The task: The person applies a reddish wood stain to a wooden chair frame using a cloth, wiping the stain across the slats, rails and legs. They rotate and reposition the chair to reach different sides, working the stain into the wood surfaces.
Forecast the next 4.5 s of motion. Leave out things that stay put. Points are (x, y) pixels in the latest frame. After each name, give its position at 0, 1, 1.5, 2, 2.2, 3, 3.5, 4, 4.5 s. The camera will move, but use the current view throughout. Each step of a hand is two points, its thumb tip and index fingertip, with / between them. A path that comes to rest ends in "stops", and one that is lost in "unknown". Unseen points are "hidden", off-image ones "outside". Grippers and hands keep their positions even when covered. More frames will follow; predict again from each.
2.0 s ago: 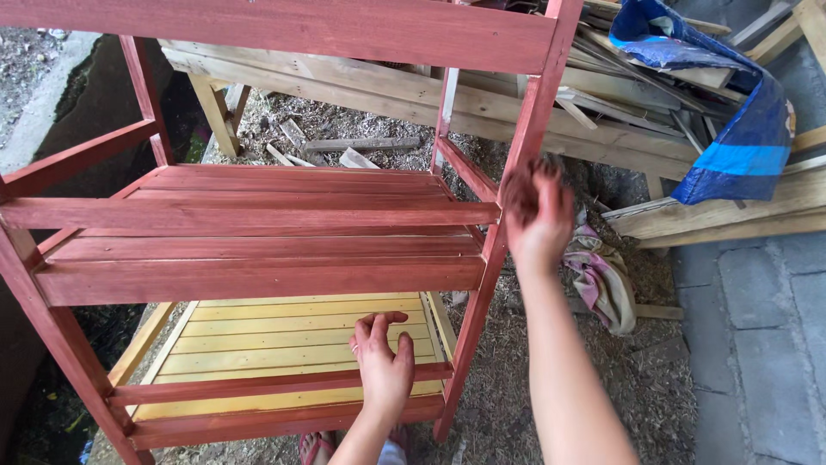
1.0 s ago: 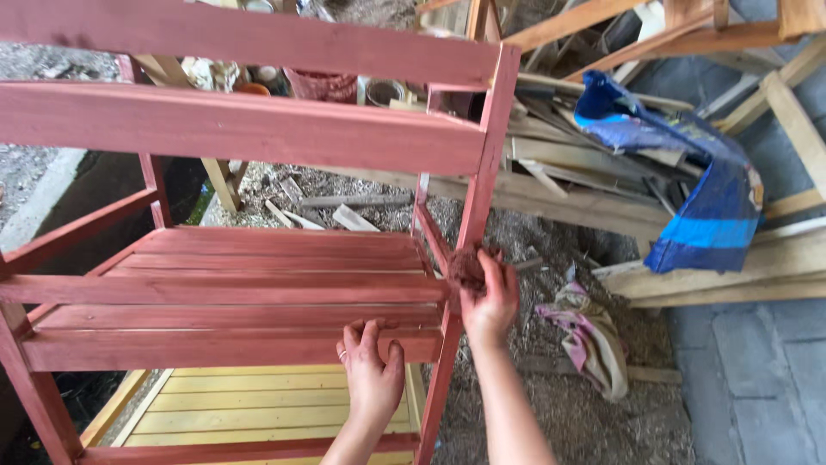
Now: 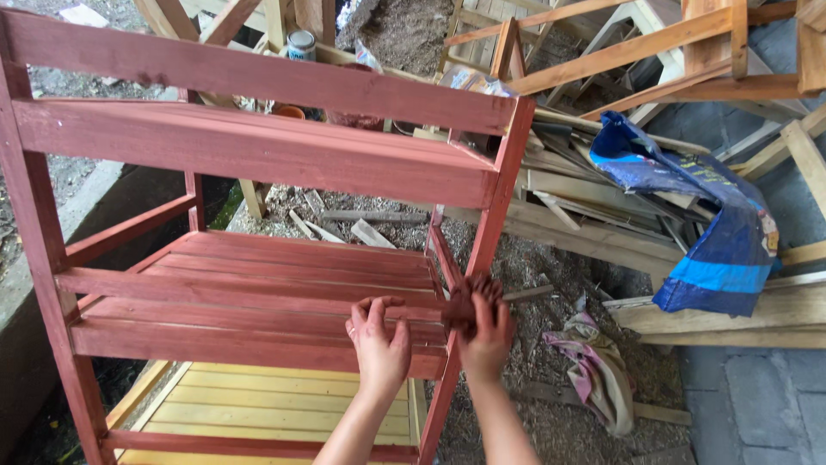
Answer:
reddish-brown staining cloth: (467, 302) (405, 305) (173, 287) (95, 295) (183, 302) (455, 323) (450, 364) (231, 340) (90, 326)
left hand: (401, 322)/(396, 303) (277, 344)/(273, 327) (79, 360)/(79, 344) (42, 351)/(40, 335) (86, 336)/(83, 319) (263, 344)/(261, 325) (264, 366)/(265, 348) (150, 361)/(149, 344) (6, 397)/outside
right hand: (463, 322)/(476, 294) (399, 313)/(418, 297) (168, 299)/(181, 270) (102, 297)/(91, 287) (193, 311)/(179, 298) (464, 339)/(475, 317) (449, 369)/(470, 353) (223, 349)/(238, 324) (80, 350)/(63, 324)

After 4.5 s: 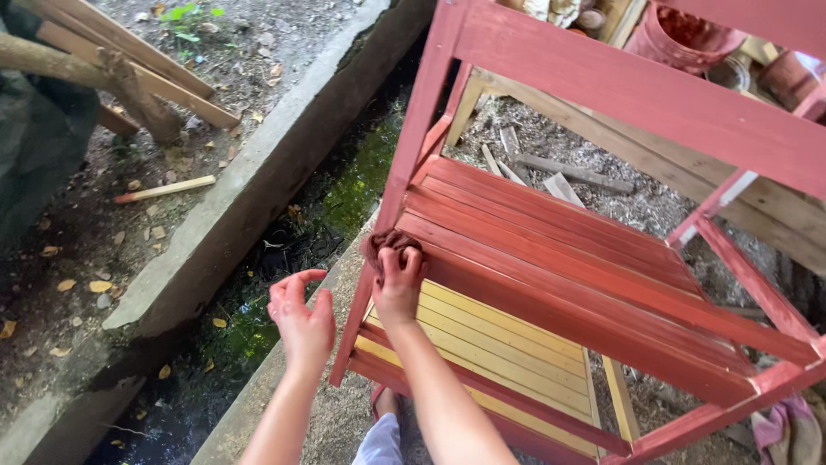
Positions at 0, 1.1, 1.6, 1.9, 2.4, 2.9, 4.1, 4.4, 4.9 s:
reddish-brown staining cloth: (391, 248) (668, 384) (667, 431) outside (566, 429) (403, 349) outside outside (700, 440)
left hand: (324, 292)/(319, 276) (527, 347)/(524, 328) (523, 374)/(520, 355) (512, 396)/(510, 380) (457, 403)/(457, 387) (355, 384)/(352, 368) (573, 446)/(557, 412) (644, 431)/(616, 393) outside/(714, 436)
right hand: (376, 267)/(376, 241) (672, 400)/(663, 387) (686, 448)/(693, 427) outside/(655, 463) (556, 431)/(578, 424) (391, 354)/(412, 338) outside/(589, 449) outside outside/(703, 460)

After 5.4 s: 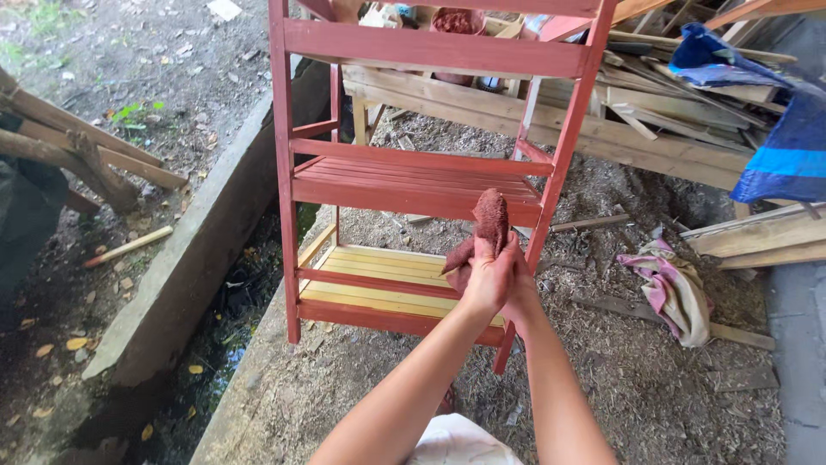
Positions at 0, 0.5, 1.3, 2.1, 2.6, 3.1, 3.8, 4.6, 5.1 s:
reddish-brown staining cloth: (485, 232) (477, 242) (653, 279) (581, 274) (582, 234) (584, 95) (527, 142) (509, 309) (573, 239)
left hand: (514, 235)/(502, 216) (460, 233)/(461, 212) (626, 254)/(637, 272) (549, 251)/(568, 251) (555, 228)/(521, 207) (509, 196)/(491, 184) (492, 223)/(472, 219) (479, 307)/(457, 301) (496, 251)/(476, 240)
right hand: (482, 263)/(495, 236) (514, 250)/(512, 236) (685, 280)/(661, 263) (609, 254)/(566, 259) (604, 211)/(571, 213) (578, 85)/(587, 70) (526, 161)/(524, 140) (507, 314)/(501, 300) (580, 221)/(574, 208)

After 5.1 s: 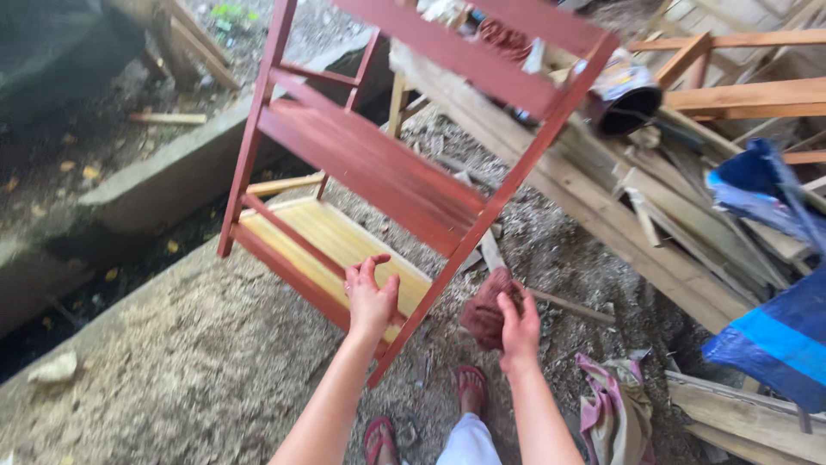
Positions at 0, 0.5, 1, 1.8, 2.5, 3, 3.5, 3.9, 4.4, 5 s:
reddish-brown staining cloth: (489, 310) (572, 185) (577, 87) (530, 160) (538, 150) (539, 154) (462, 275) (481, 246) (475, 249) (453, 293)
left hand: (395, 278)/(384, 258) (509, 202)/(507, 184) (492, 184)/(487, 171) (470, 205)/(464, 193) (483, 188)/(478, 176) (459, 216)/(454, 204) (430, 271)/(431, 258) (434, 274)/(432, 261) (435, 264)/(436, 252) (424, 291)/(425, 277)
right hand: (504, 295)/(510, 280) (585, 173)/(592, 159) (577, 85)/(590, 71) (531, 149)/(532, 150) (541, 134)/(538, 136) (542, 145)/(549, 139) (467, 261)/(474, 252) (485, 232)/(494, 224) (480, 243)/(486, 237) (461, 274)/(463, 271)

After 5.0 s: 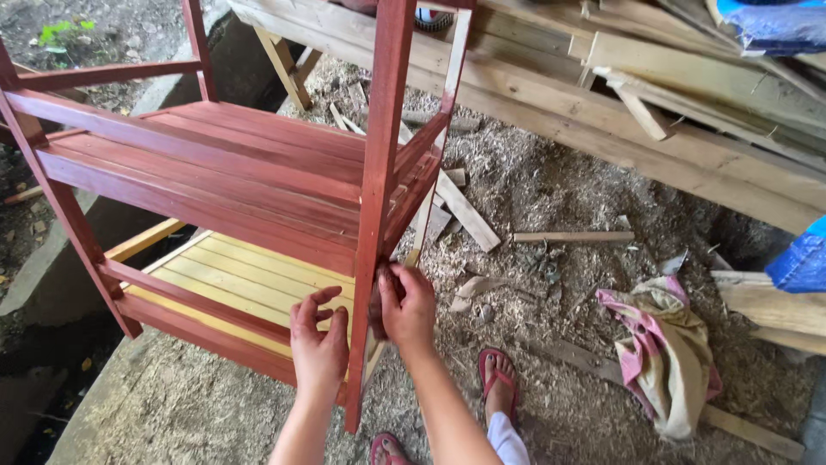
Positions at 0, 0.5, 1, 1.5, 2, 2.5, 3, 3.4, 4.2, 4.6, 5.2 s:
reddish-brown staining cloth: (382, 300) (373, 335) (382, 307) (366, 411) (363, 413) (366, 412) (381, 373) (379, 373) (391, 366) (383, 343) (417, 268)
left hand: (341, 311)/(337, 291) (336, 305)/(336, 288) (332, 336)/(333, 323) (330, 374)/(329, 358) (328, 377)/(328, 361) (339, 392)/(336, 378) (334, 397)/(329, 386) (340, 387)/(336, 378) (349, 374)/(344, 355) (377, 367)/(370, 353) (415, 354)/(408, 337)
right hand: (384, 270)/(388, 263) (383, 319)/(387, 305) (386, 293)/(388, 286) (370, 388)/(374, 376) (372, 389)/(371, 386) (371, 398)/(373, 389) (384, 358)/(387, 351) (379, 356)/(376, 340) (379, 354)/(372, 347) (384, 349)/(371, 340) (406, 252)/(403, 249)

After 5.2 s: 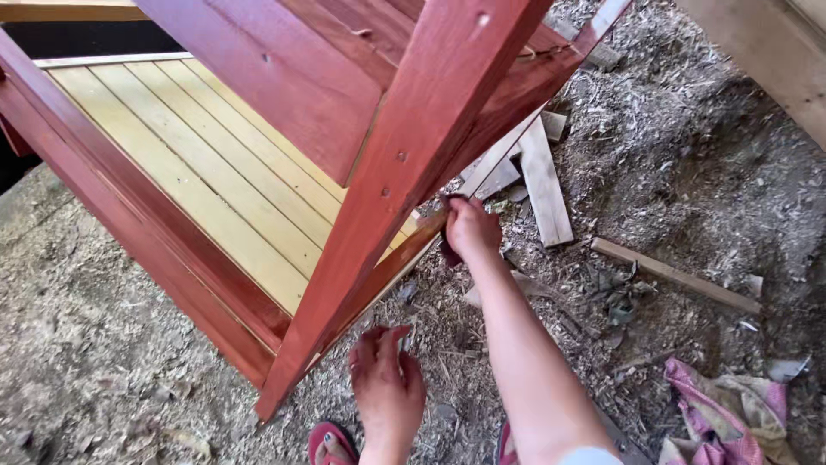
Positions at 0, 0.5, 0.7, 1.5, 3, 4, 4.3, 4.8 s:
reddish-brown staining cloth: (452, 235) (452, 220) (455, 204) (446, 229) (338, 275) (361, 277) (341, 286) (376, 261)
left hand: (403, 360)/(403, 332) (410, 301)/(409, 278) (420, 294)/(420, 273) (379, 305)/(373, 289) (322, 345)/(304, 330) (299, 353)/(282, 340) (318, 341)/(306, 326) (324, 337)/(313, 323)
right hand: (447, 206)/(444, 199) (450, 209)/(443, 196) (450, 193)/(445, 178) (423, 198)/(422, 172) (310, 262)/(302, 236) (346, 280)/(350, 282) (336, 291)/(344, 295) (356, 263)/(368, 269)

